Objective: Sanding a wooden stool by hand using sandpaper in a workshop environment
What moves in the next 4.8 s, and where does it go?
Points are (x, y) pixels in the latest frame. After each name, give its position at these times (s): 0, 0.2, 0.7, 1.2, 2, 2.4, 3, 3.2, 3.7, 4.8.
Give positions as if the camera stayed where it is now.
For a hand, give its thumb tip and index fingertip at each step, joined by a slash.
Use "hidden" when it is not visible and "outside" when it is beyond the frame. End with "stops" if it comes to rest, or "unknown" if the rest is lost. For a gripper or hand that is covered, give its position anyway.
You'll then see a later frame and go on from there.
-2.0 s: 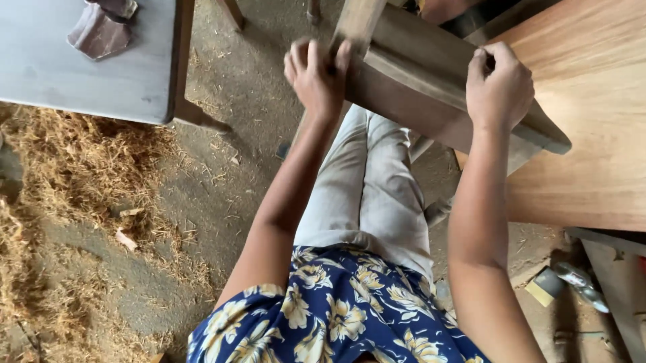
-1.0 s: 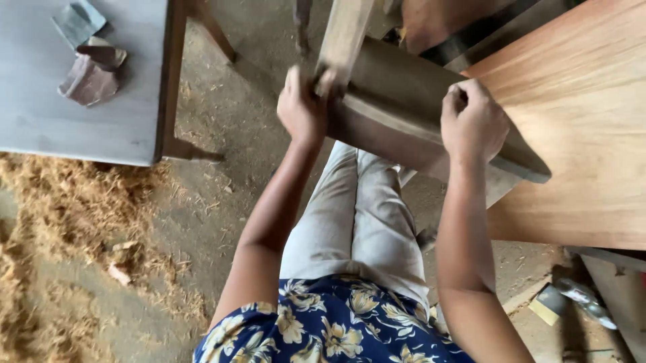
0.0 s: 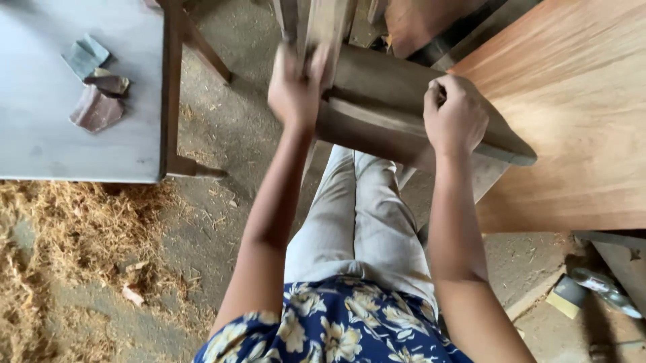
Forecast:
small dark folded piece of sandpaper: (308, 65) (286, 150) (292, 126) (298, 40) (287, 133) (274, 142) (281, 142) (307, 73) (290, 143) (303, 115)
left hand: (328, 54)/(294, 56) (292, 127)/(280, 143) (296, 108)/(281, 109) (305, 33)/(282, 27) (292, 125)/(281, 129) (279, 143)/(269, 140) (289, 133)/(275, 135) (315, 71)/(297, 69) (292, 138)/(282, 122) (315, 118)/(305, 114)
right hand: (436, 85)/(437, 86) (438, 81)/(440, 81) (443, 81)/(444, 84) (430, 81)/(431, 82) (432, 89)/(434, 90) (422, 99)/(425, 96) (443, 89)/(442, 86) (435, 98)/(437, 99) (423, 90)/(425, 93) (437, 90)/(436, 89)

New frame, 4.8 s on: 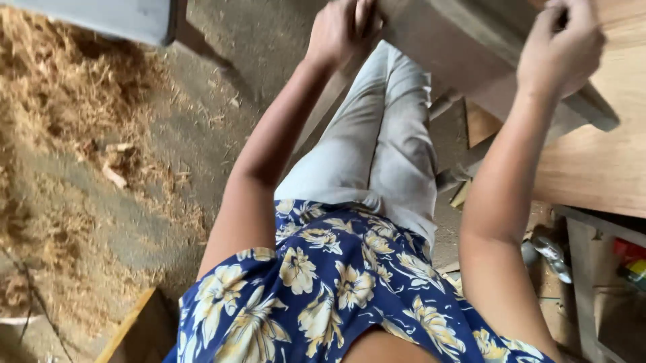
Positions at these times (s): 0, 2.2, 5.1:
small dark folded piece of sandpaper: (365, 18) (346, 42) outside
left hand: (380, 26)/(368, 18) (352, 46)/(339, 35) outside

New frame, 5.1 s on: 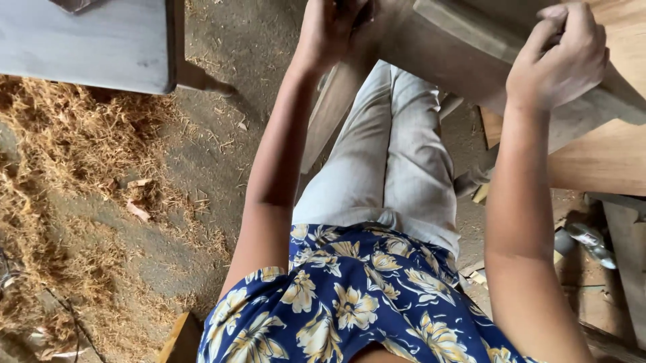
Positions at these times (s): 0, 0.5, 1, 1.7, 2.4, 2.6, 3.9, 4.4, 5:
small dark folded piece of sandpaper: (355, 12) hidden hidden outside outside (314, 103) (288, 143) (288, 153) (293, 158)
left hand: outside outside outside outside outside (304, 69)/(308, 73) (283, 126)/(284, 124) (275, 138)/(278, 136) (285, 147)/(287, 140)
right hand: (553, 18)/(543, 20) (540, 11)/(530, 14) (534, 8)/(527, 10) (538, 10)/(530, 14) (527, 16)/(516, 20) (525, 21)/(513, 24) (551, 12)/(540, 7) (551, 3)/outside (541, 20)/(534, 28)

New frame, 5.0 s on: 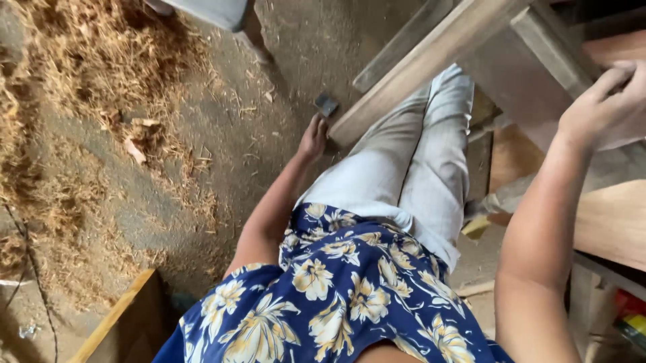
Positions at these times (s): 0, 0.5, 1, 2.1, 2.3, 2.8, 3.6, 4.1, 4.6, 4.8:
small dark folded piece of sandpaper: (327, 135) (369, 86) (265, 184) (289, 148) (293, 124) (372, 61) (343, 91) (353, 84) (388, 33) (352, 81)
left hand: (324, 122)/(326, 116) (368, 64)/(362, 47) (270, 184)/(262, 182) (295, 141)/(283, 142) (288, 104)/(289, 114) (368, 35)/(365, 51) (339, 61)/(346, 77) (346, 52)/(349, 65) outside/(387, 13) (351, 51)/(354, 72)
right hand: (628, 69)/(615, 74) (645, 53)/(632, 67) outside outside (461, 114)/(468, 96) (566, 40)/(568, 32) (557, 44)/(549, 45) stops

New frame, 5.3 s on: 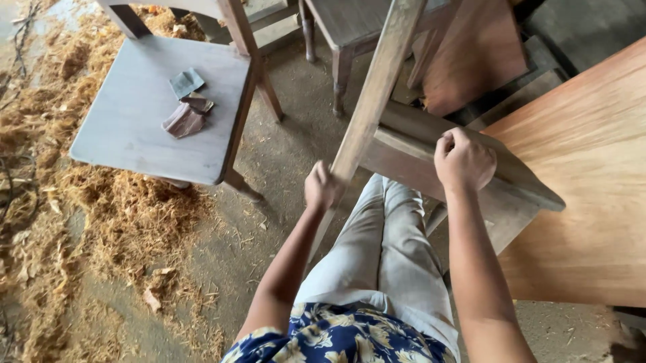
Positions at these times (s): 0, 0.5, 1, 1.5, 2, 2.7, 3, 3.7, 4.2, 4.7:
small dark folded piece of sandpaper: (332, 179) (308, 233) (315, 220) (329, 186) (314, 229) (312, 238) (337, 172) (330, 189) (306, 243) (313, 221)
left hand: (323, 163)/(331, 176) (296, 217)/(305, 228) (305, 199)/(312, 212) (319, 167)/(328, 184) (303, 211)/(312, 222) (302, 220)/(310, 232) (331, 155)/(335, 169) (319, 170)/(328, 181) (294, 225)/(304, 238) (304, 205)/(312, 216)

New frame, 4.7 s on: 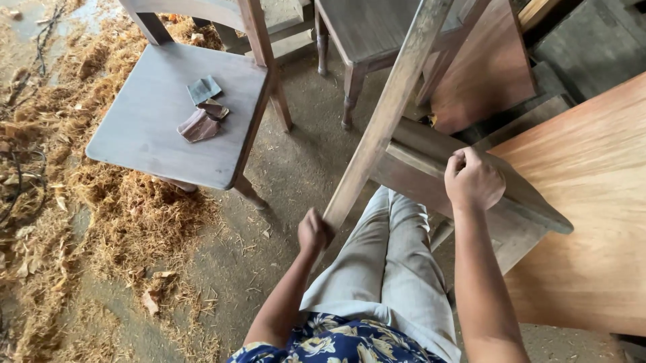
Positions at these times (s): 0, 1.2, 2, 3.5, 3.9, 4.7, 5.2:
small dark folded piece of sandpaper: (323, 229) (356, 159) (340, 184) (333, 219) (352, 158) (342, 201) (326, 240)
left hand: (315, 212)/(321, 223) (349, 141)/(355, 154) (333, 164)/(340, 181) (339, 215)/(332, 208) (347, 152)/(342, 146) (339, 189)/(345, 195) (320, 225)/(332, 238)
right hand: (462, 156)/(459, 159) (449, 153)/(448, 156) (432, 140)/(431, 148) (439, 140)/(448, 140) unknown

